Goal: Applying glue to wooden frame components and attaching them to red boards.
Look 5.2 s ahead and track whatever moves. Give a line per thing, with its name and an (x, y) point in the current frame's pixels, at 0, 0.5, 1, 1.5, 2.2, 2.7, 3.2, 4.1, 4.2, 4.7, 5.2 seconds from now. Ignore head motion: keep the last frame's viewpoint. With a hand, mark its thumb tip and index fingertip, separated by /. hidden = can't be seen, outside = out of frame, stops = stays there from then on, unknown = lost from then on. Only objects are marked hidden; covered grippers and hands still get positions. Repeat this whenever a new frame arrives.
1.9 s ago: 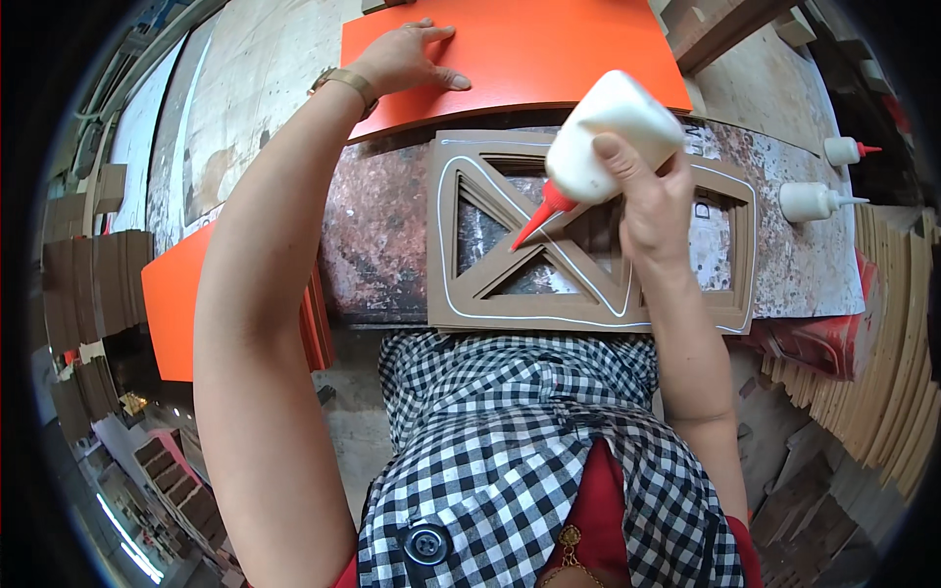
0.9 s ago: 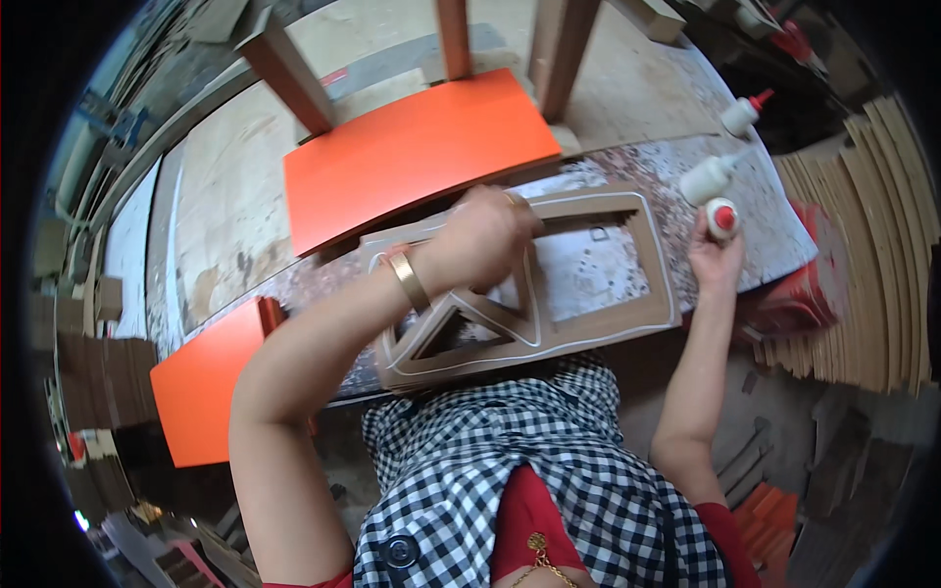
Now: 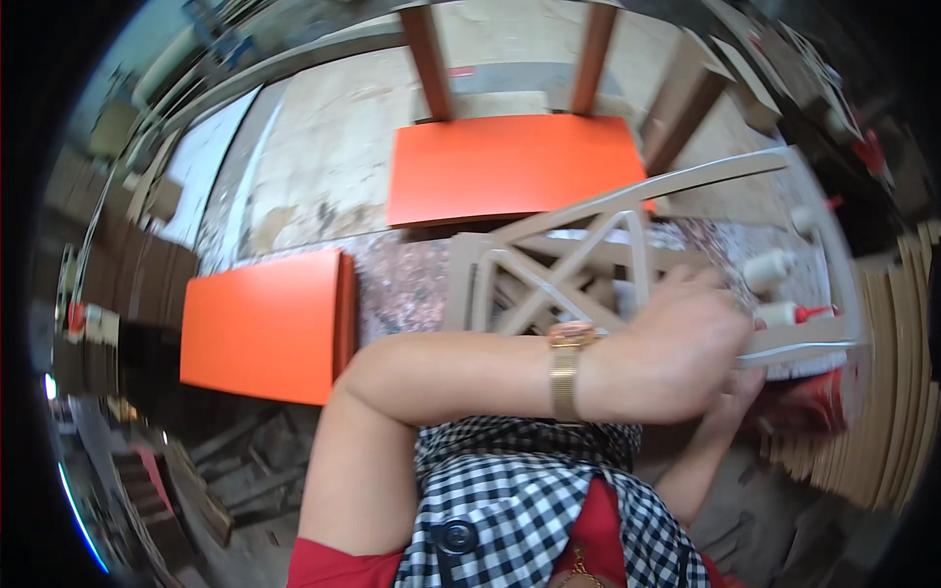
wooden frame with X brace: (647, 265) (569, 102) (485, 141) (527, 153) (528, 167) (525, 162) stops
left hand: (723, 366)/(720, 347) (744, 183)/(724, 134) (325, 133)/(338, 122) (407, 152)/(406, 144) (431, 172)/(417, 156) (436, 190)/(423, 154) (400, 232)/(424, 188) (396, 230)/(426, 186) (397, 229)/(426, 185) (404, 233)/(430, 185) (405, 232)/(430, 183)
right hand: (766, 341)/(757, 322) (635, 199)/(646, 163) (577, 161)/(573, 146) (592, 167)/(582, 144) (588, 165)/(618, 143) (639, 192)/(643, 160) (661, 224)/(655, 201) (651, 221)/(651, 202) stops

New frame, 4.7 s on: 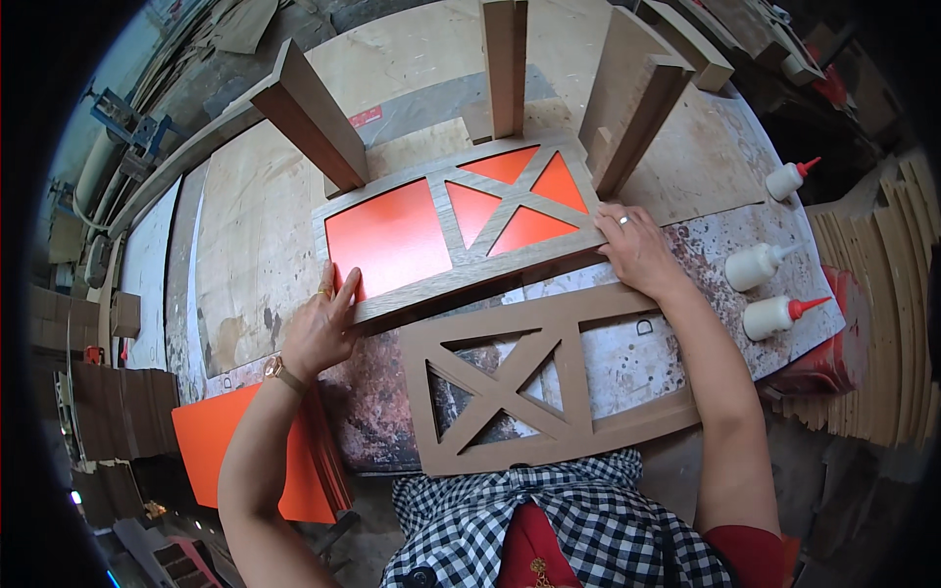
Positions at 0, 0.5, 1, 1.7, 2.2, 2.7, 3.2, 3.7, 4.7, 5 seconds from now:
red-orange board: (235, 448) (235, 448) (235, 448) (235, 448) (235, 448) (253, 458) (257, 455) (239, 427) (445, 225) (448, 225)
left hand: (347, 328)/(355, 272) (347, 327)/(354, 270) (349, 323)/(359, 270) (357, 276)/(342, 286) (207, 353)/(193, 353) (192, 450)/(190, 451) (190, 448)/(186, 447) (161, 453)/(162, 443) (325, 256)/(317, 235) (340, 254)/(323, 231)
right hand: (608, 243)/(602, 223) (609, 238)/(600, 219) (614, 244)/(600, 222) (609, 246)/(596, 218) (605, 241)/(591, 208) (341, 492)/(318, 445) (329, 484)/(318, 433) (339, 424)/(326, 363) (536, 213)/(556, 192) (510, 227)/(535, 186)

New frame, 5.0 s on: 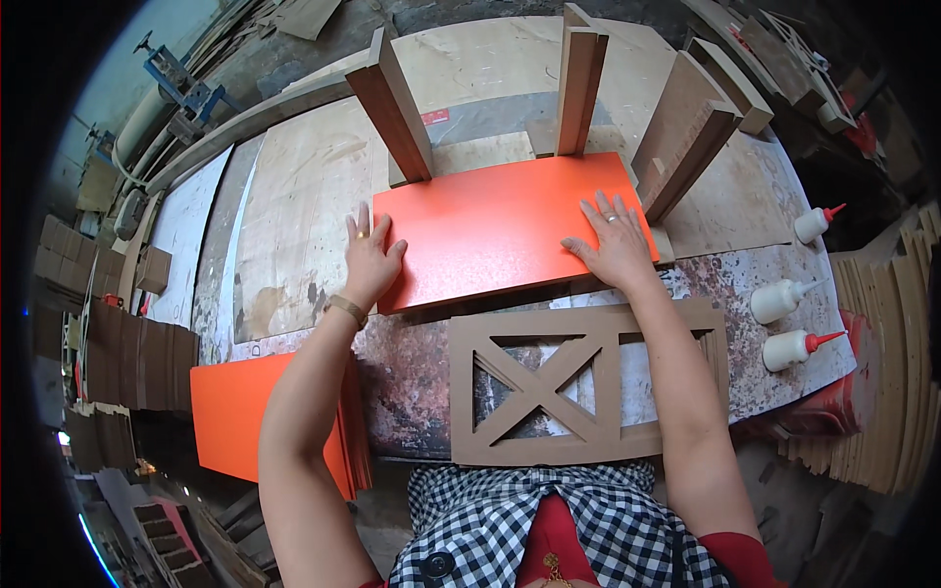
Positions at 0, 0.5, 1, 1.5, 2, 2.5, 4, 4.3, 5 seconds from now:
white glue bottle with red nozzle: (788, 348) (788, 348) (788, 348) (792, 339) (804, 341) (806, 345) (594, 306) (676, 311) (788, 329)
left hand: (398, 242)/(384, 217) (514, 256)/(492, 219) (517, 247)/(495, 203) (509, 247)/(491, 201) (513, 246)/(493, 201) (512, 252)/(489, 204) (524, 249)/(503, 208) (522, 250)/(499, 205) (511, 252)/(489, 203)
right hand: (566, 240)/(591, 206) (573, 237)/(594, 203) (795, 352)/(769, 316) (796, 355)/(783, 318) (804, 348)/(796, 320) (816, 365)/(805, 340) (569, 333)/(605, 283) (655, 326)/(686, 292) (777, 330)/(797, 316)

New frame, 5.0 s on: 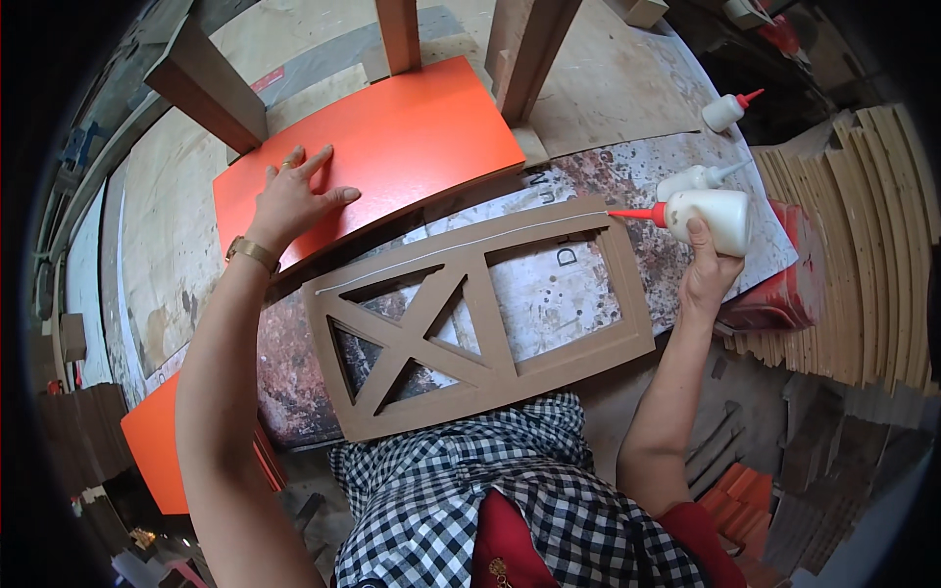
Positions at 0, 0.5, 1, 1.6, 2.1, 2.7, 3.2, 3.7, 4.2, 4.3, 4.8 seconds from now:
white glue bottle with red nozzle: (706, 219) (717, 233) (732, 288) (732, 346) (610, 352) (417, 376) (338, 302) (346, 218) (466, 281) (501, 294) (601, 327)
right hand: (692, 221)/(715, 204) (707, 237)/(727, 220) (722, 295)/(747, 273) (720, 358)/(749, 326) (599, 379)/(628, 318) (417, 420)/(424, 331) (341, 347)/(349, 260) (339, 252)/(351, 196) (463, 319)/(484, 237) (493, 333)/(517, 251) (590, 360)/(618, 289)

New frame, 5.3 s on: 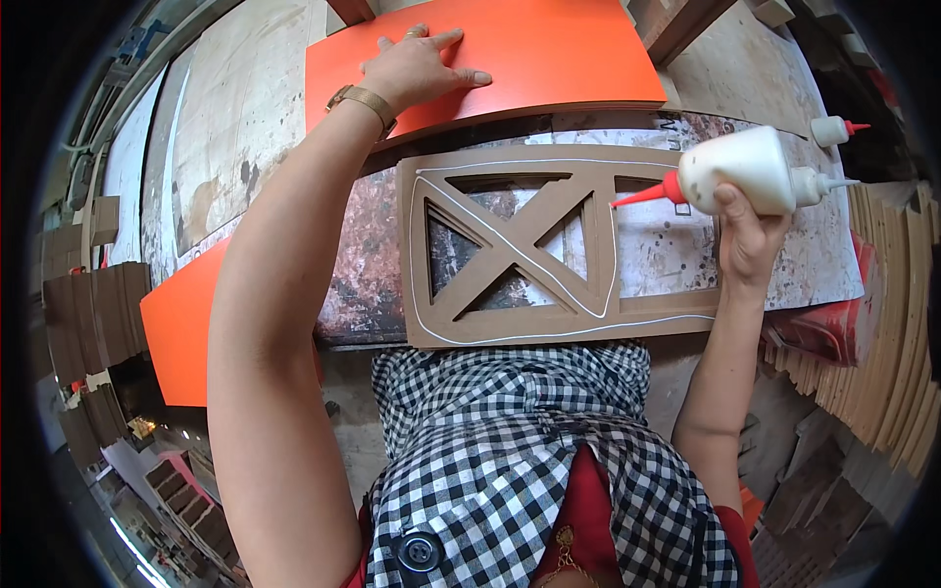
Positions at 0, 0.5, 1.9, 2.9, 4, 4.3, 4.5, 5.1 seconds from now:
white glue bottle with red nozzle: (731, 173) (662, 146) (801, 252) stops
wooden frame with X brace: (591, 244) (591, 244) (591, 244) (591, 244) (618, 1) outside (410, 30) (467, 39)
left hand: (481, 81)/(452, 36) (484, 79)/(454, 36) (540, 81)/(540, 47) (642, 128)/(643, 105) unknown
right hand: (717, 191)/(739, 153) (651, 166)/(665, 130) (795, 261)/(779, 237) (777, 314)/(771, 307) (592, 172)/(604, 66) (516, 97)/(496, 20) (547, 52)/(517, 10) (571, 43)/(547, 24)

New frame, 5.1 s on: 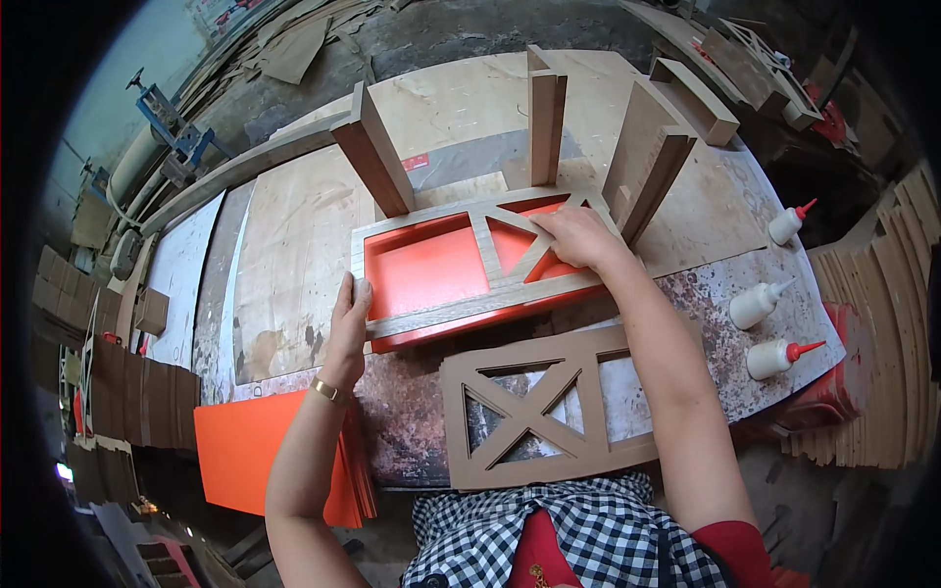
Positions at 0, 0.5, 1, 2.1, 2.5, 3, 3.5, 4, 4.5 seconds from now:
red-orange board: (266, 456) (266, 456) (266, 456) (299, 447) (283, 459) (274, 439) (465, 268) (484, 260) (486, 264)
left hand: (365, 286)/(352, 276) (380, 293)/(361, 282) (399, 306)/(366, 287) (207, 444)/(193, 440) (201, 449)/(192, 443) (167, 452)/(168, 442) (329, 286)/(328, 271) (363, 284)/(355, 268) (390, 283)/(373, 255)
right hand: (561, 243)/(543, 226) (556, 246)/(561, 214) (553, 240)/(574, 209) (396, 471)/(381, 432) (364, 509)/(352, 460) (409, 441)/(400, 405) (590, 255)/(599, 245) (571, 251)/(589, 234) (533, 263)/(553, 230)

